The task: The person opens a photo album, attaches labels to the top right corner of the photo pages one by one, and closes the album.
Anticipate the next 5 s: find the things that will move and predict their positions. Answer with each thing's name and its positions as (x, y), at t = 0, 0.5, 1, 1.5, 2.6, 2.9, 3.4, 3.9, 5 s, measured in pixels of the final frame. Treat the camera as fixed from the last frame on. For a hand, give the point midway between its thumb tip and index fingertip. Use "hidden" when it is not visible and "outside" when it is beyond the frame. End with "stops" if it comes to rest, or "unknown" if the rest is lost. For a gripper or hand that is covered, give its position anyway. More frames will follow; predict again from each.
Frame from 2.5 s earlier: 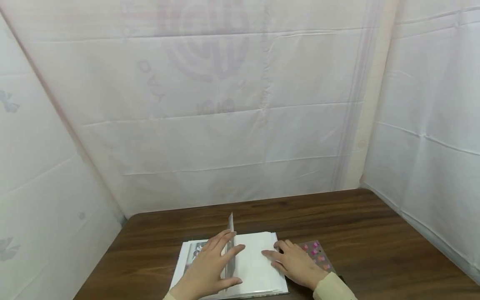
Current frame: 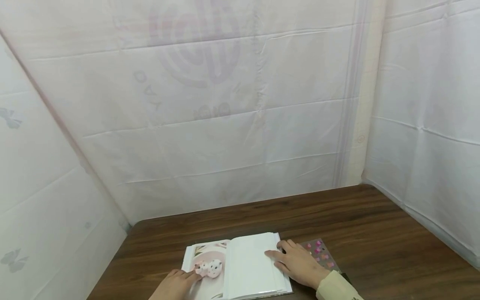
clear sheet of colorful stickers: (317, 259) (317, 259) (317, 259) (317, 259) (317, 259) (317, 259) (304, 262) (303, 260) (300, 260)
left hand: (194, 295) (210, 288) (240, 271) (261, 268) (264, 272) stops
right hand: (265, 259) (264, 260) (264, 260) (268, 256) (287, 245) (300, 251) (302, 255) (298, 250) (295, 249)

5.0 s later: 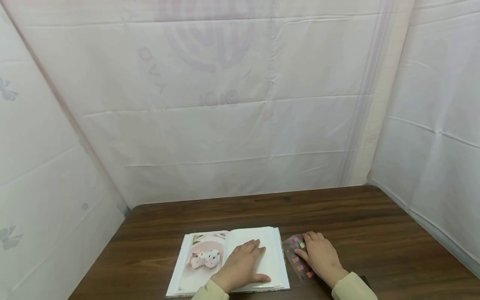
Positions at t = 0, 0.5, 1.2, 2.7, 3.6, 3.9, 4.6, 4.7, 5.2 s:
clear sheet of colorful stickers: (303, 259) (303, 260) (305, 262) (300, 271) stops
right hand: (294, 246) (293, 248) (295, 250) (278, 253) stops

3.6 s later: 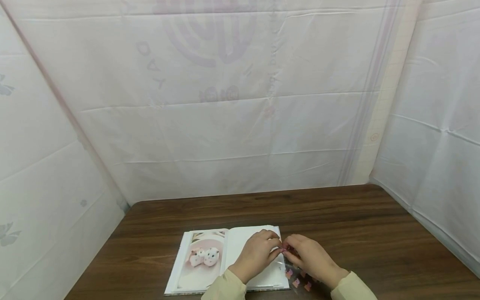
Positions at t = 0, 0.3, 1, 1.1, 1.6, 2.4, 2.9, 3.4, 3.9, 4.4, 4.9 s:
left hand: (277, 251) (277, 250) (276, 250) (276, 250) (276, 251) (276, 246) (279, 261) (280, 268) stops
right hand: (277, 254) (278, 254) (277, 253) (277, 253) (278, 253) (282, 250) (285, 247) (288, 251) stops

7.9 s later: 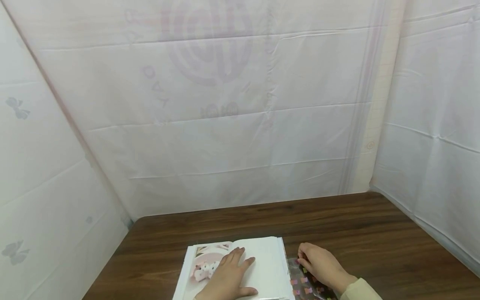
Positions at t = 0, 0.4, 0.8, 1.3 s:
left hand: (250, 278) (238, 276) (232, 277) (233, 276)

